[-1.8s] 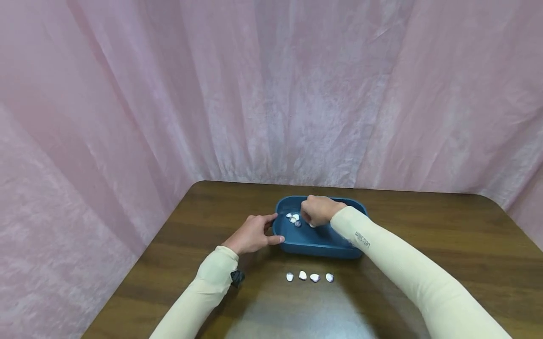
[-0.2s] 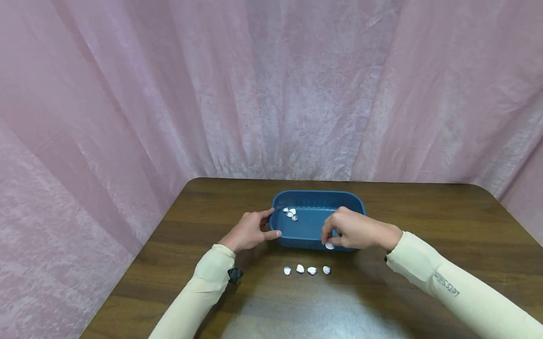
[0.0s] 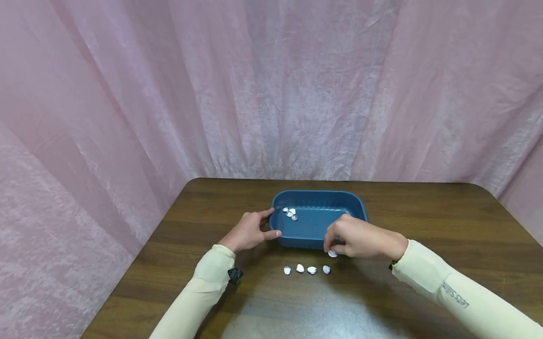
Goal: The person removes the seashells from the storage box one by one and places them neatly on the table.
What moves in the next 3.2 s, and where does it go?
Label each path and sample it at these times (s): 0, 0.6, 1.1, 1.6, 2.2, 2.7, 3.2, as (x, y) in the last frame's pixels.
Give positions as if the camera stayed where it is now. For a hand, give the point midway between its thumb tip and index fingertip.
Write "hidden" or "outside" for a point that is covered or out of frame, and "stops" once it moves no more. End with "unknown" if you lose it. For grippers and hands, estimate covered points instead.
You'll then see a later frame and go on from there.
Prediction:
pale lilac seashell: (333, 253) (340, 270) stops
right hand: (326, 250) (338, 265) (338, 267) (337, 266) (336, 256) (319, 242) (297, 221)

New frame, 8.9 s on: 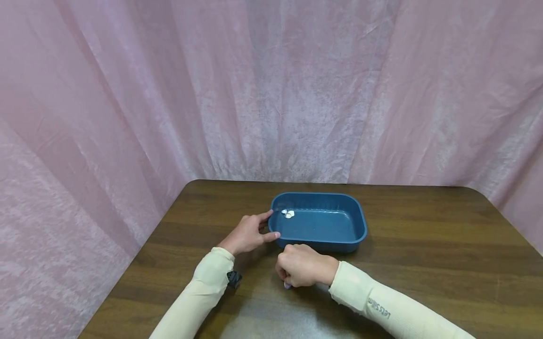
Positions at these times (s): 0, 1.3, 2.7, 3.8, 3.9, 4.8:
right hand: (282, 282) (283, 214) (288, 213) (291, 219) stops

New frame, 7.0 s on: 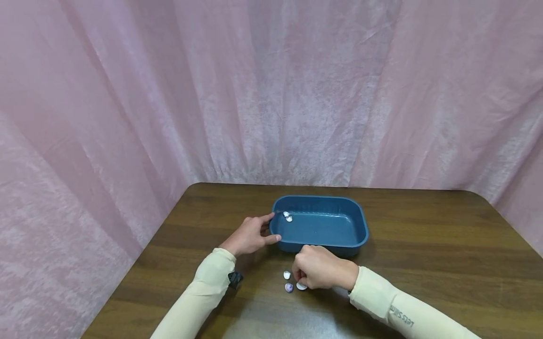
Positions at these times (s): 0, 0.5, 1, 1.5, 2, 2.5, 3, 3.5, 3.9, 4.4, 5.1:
right hand: (297, 281) (295, 284) (295, 277) (292, 264) (290, 239) (289, 218) (289, 213) (285, 215) (285, 215) (288, 218) (292, 217)

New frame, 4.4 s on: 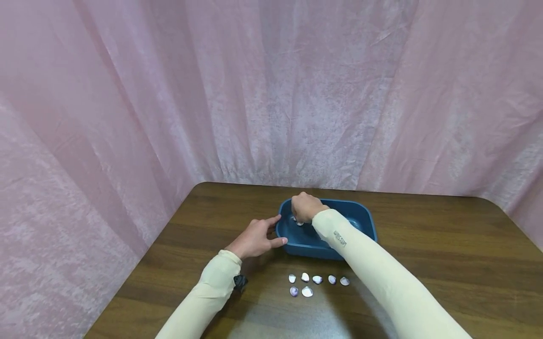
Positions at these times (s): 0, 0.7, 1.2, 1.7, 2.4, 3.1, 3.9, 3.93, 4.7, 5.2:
cream seashell: (300, 223) (303, 223) (309, 239) (321, 268) (323, 292) (318, 290) stops
right hand: (294, 220) (298, 219) (303, 236) (318, 263) (319, 284) (316, 279) (310, 250) (309, 248) (298, 217) (292, 216)

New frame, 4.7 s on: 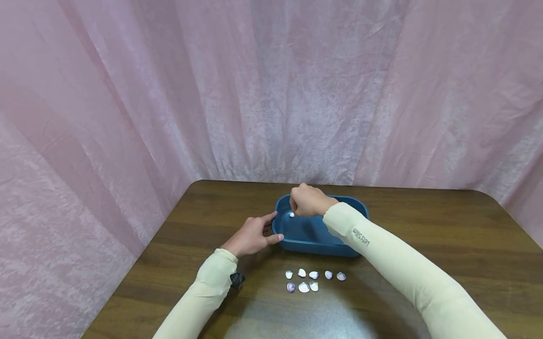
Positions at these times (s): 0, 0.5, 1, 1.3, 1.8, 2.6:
small white seashell: (292, 215) (292, 215) (294, 218) (295, 219) (298, 220) (315, 241)
right hand: (293, 214) (288, 213) (288, 214) (290, 216) (294, 217) (311, 238)

